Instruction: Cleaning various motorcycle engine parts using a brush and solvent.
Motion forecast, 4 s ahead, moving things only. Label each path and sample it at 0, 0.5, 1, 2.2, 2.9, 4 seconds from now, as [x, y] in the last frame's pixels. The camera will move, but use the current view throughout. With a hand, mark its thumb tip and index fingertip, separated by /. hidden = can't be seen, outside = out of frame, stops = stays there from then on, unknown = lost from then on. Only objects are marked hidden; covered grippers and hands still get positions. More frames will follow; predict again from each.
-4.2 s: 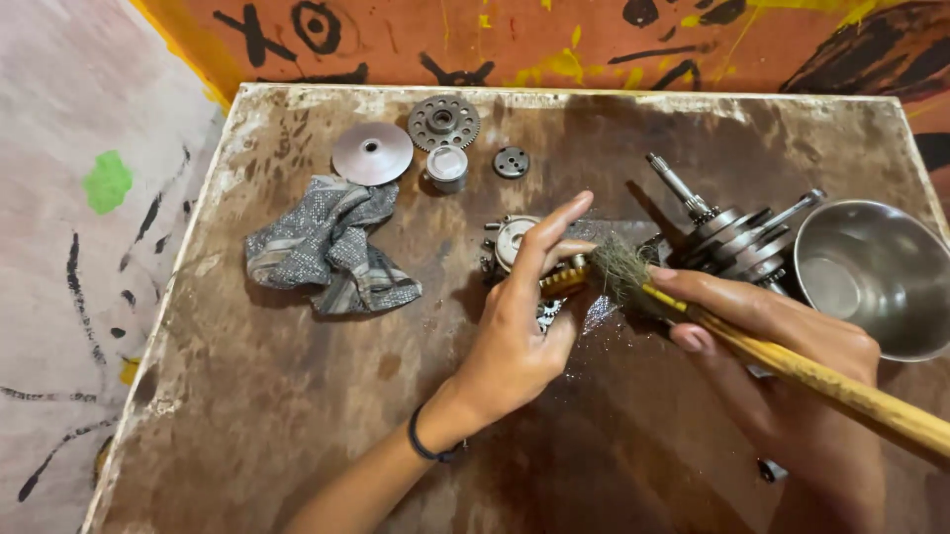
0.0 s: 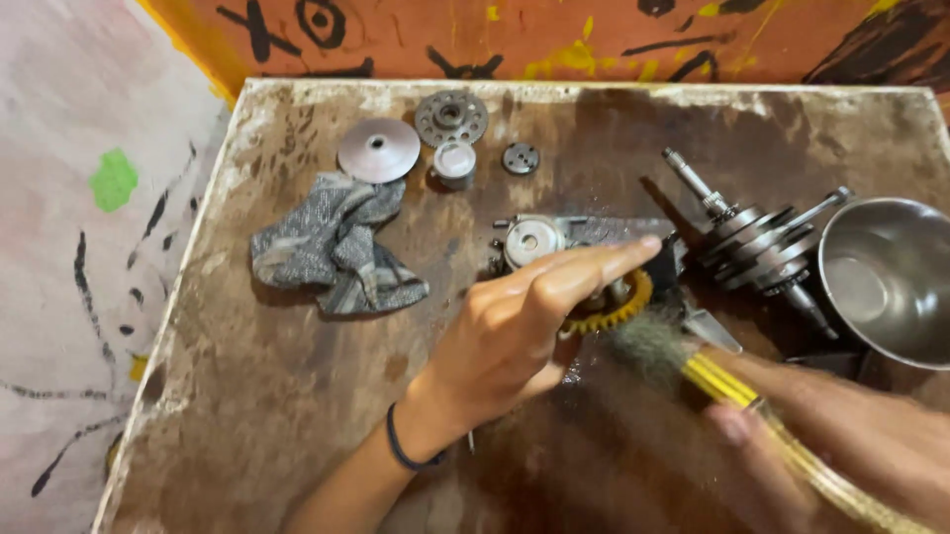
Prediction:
yellow gear with metal oil pump body: [609, 300] [606, 306] [595, 305] [544, 313] [538, 346] [542, 332]
yellow-handled paintbrush: hidden hidden [786, 420] [744, 478] [726, 472] [756, 401]
left hand: [568, 318]/[615, 258] [576, 316]/[600, 267] [571, 292]/[608, 261] [568, 336]/[598, 314] [597, 376]/[585, 274] [597, 349]/[524, 250]

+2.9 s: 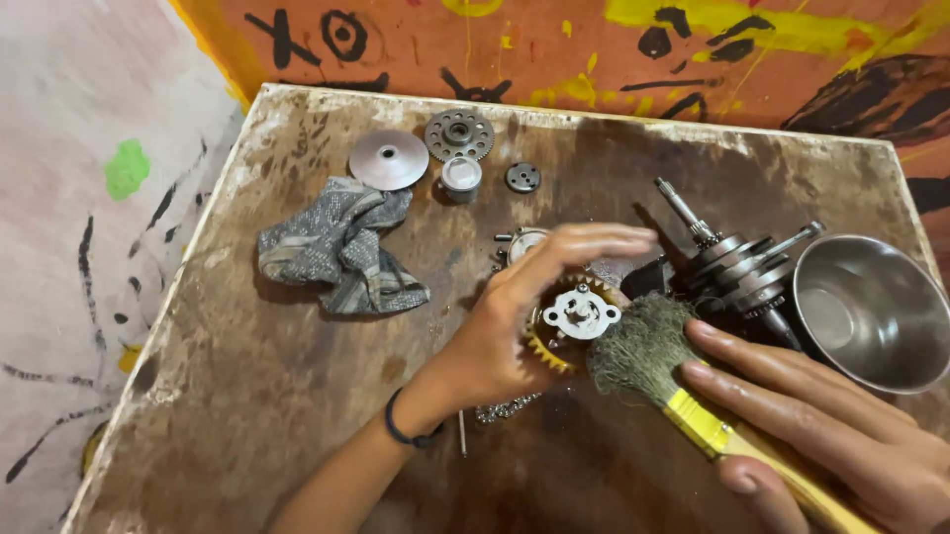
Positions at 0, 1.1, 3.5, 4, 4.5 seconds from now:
yellow-handled paintbrush: [735, 445] [761, 385] hidden hidden [700, 440]
left hand: [625, 352]/[627, 255] [618, 336]/[566, 237] [625, 344]/[561, 233] [621, 327]/[570, 242] [617, 323]/[563, 242]
right hand: [719, 447]/[704, 363] [736, 379]/[731, 316] unknown

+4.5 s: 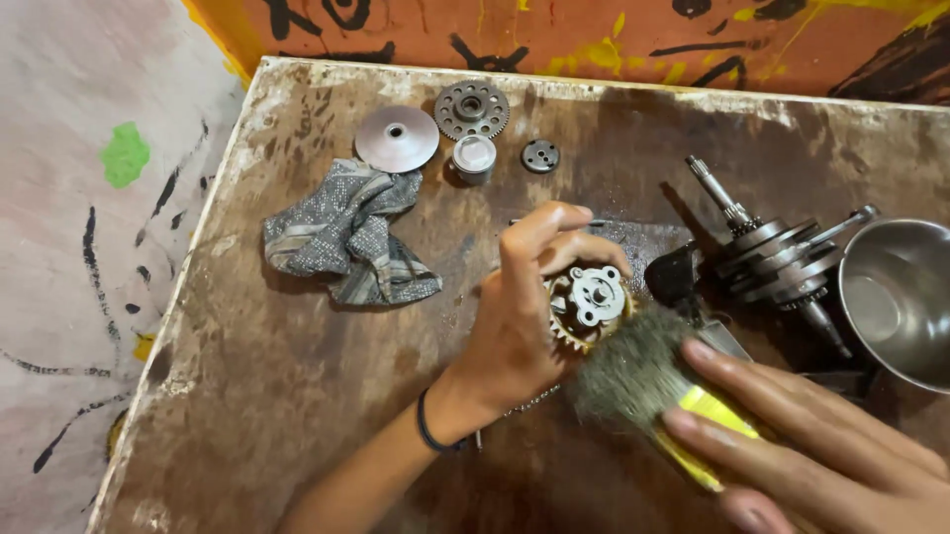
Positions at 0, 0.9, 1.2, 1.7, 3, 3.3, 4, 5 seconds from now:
yellow gear with metal oil pump body: [589, 304] [588, 337] [585, 328] [583, 342] [598, 334] [608, 349] [592, 350] [608, 366]
yellow-handled paintbrush: [720, 445] [760, 408] [712, 460] [764, 440] [763, 438] [772, 440] [790, 443] [721, 474]
left hand: [630, 315]/[568, 230] [644, 359]/[564, 261] [631, 329]/[570, 252] [643, 368]/[570, 264] [638, 353]/[605, 277] [636, 367]/[640, 297] [634, 378]/[566, 273] [610, 331]/[610, 308]
right hand: [710, 451]/[678, 396] [756, 436]/[707, 388] [732, 447]/[687, 403] [759, 421]/[707, 377] [776, 449]/[710, 401] unknown

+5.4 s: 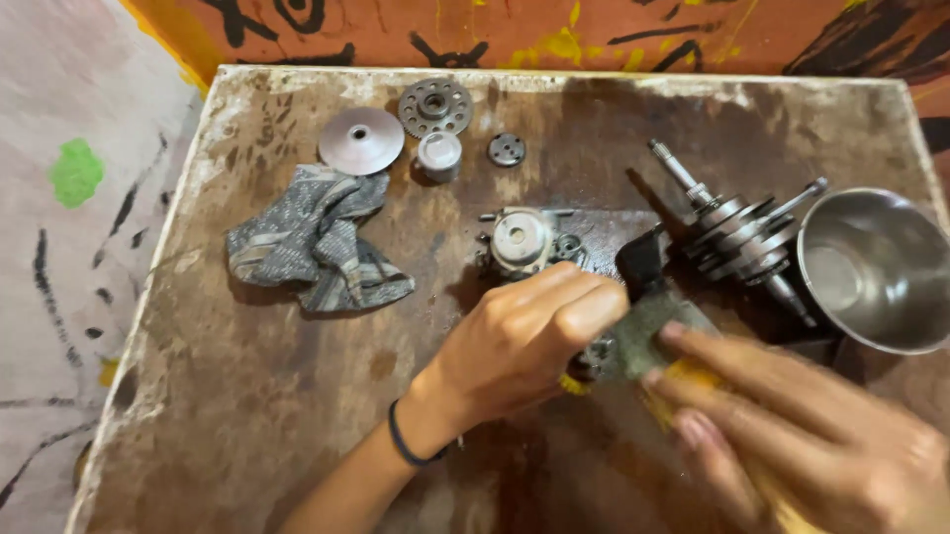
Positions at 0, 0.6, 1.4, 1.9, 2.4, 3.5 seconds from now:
yellow gear with metal oil pump body: [588, 362] [569, 328] [562, 318] [562, 339] [549, 265] [541, 257]
yellow-handled paintbrush: [705, 412] [679, 428] [711, 368] [749, 398] [844, 359] [600, 375]
left hand: [592, 325]/[611, 299] [560, 296]/[556, 264] [549, 274]/[565, 260] [602, 340]/[587, 283] [589, 272]/[570, 223] [514, 216]/[581, 230]
right hand: [689, 406]/[658, 377] [660, 421]/[638, 378] [724, 363]/[676, 329] [784, 398]/[718, 362] outside/[833, 348] [601, 353]/[586, 324]

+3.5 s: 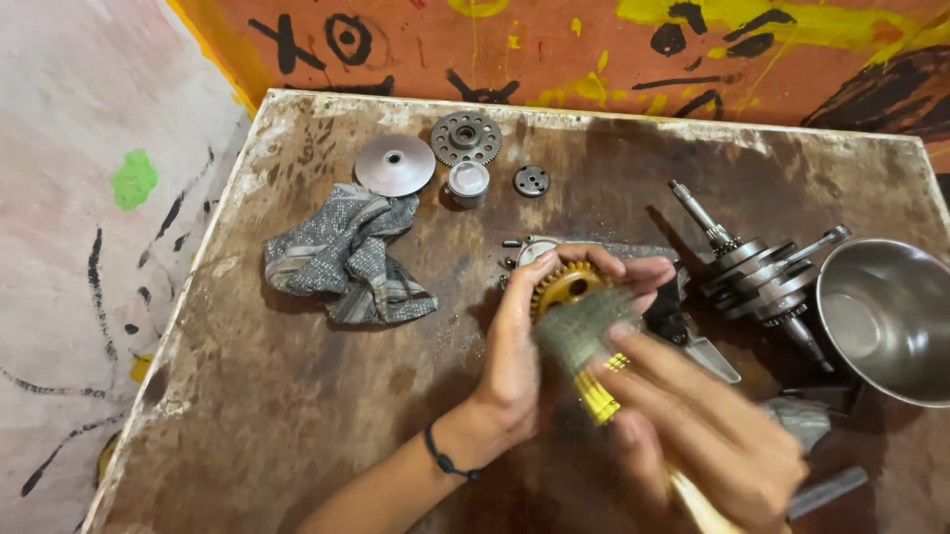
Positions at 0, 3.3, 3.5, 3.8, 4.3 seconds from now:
yellow gear with metal oil pump body: [570, 294] [578, 306] [585, 317] [575, 317] [622, 227]
yellow-handled paintbrush: [626, 412] hidden [788, 360] [704, 416] [756, 337]
left hand: [546, 253]/[611, 270] [550, 251]/[623, 284] [570, 259]/[634, 291] [557, 269]/[635, 303] [596, 198]/[675, 226]

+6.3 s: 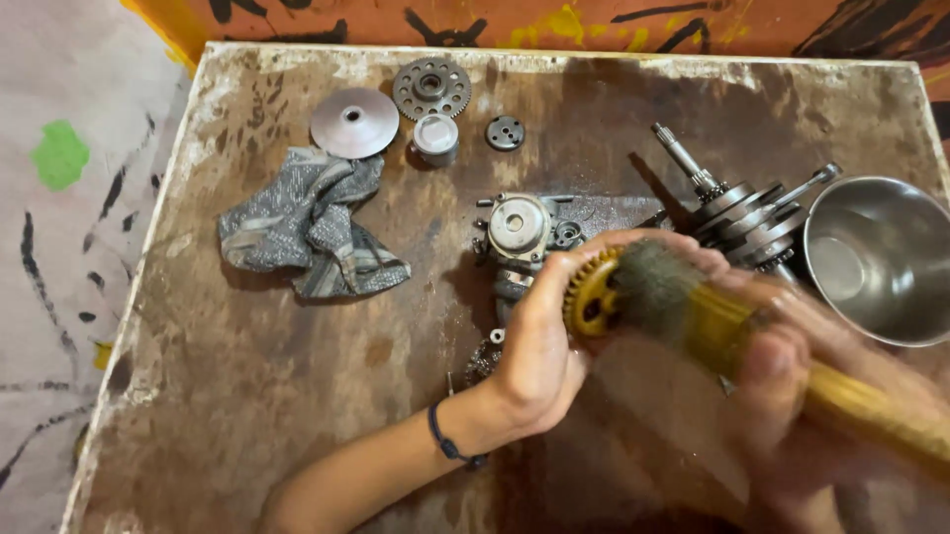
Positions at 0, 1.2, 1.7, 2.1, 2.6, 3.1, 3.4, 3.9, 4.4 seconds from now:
yellow gear with metal oil pump body: [597, 292] [599, 274] [571, 272] [571, 282] [555, 277] [546, 276] [559, 296] [574, 293] [589, 302]
yellow-handled paintbrush: [772, 363] [725, 441] [726, 424] [761, 425] [716, 424] [712, 394] [761, 381] [695, 431] [689, 424]
left hand: [575, 240]/[674, 256] [574, 248]/[637, 227] [551, 264]/[613, 216] [545, 279]/[606, 203] [535, 271]/[605, 222] [516, 231]/[587, 211] [546, 250]/[604, 278] [543, 221]/[617, 231] [569, 250]/[648, 266]
right hand: [692, 406]/[682, 356] [868, 413]/[827, 344] [678, 378]/[671, 341] [764, 449]/[745, 388] [658, 368]/[656, 339] [671, 354]/[670, 319] [739, 356]/[730, 329] [637, 393]/[634, 354] [660, 383]/[655, 343]

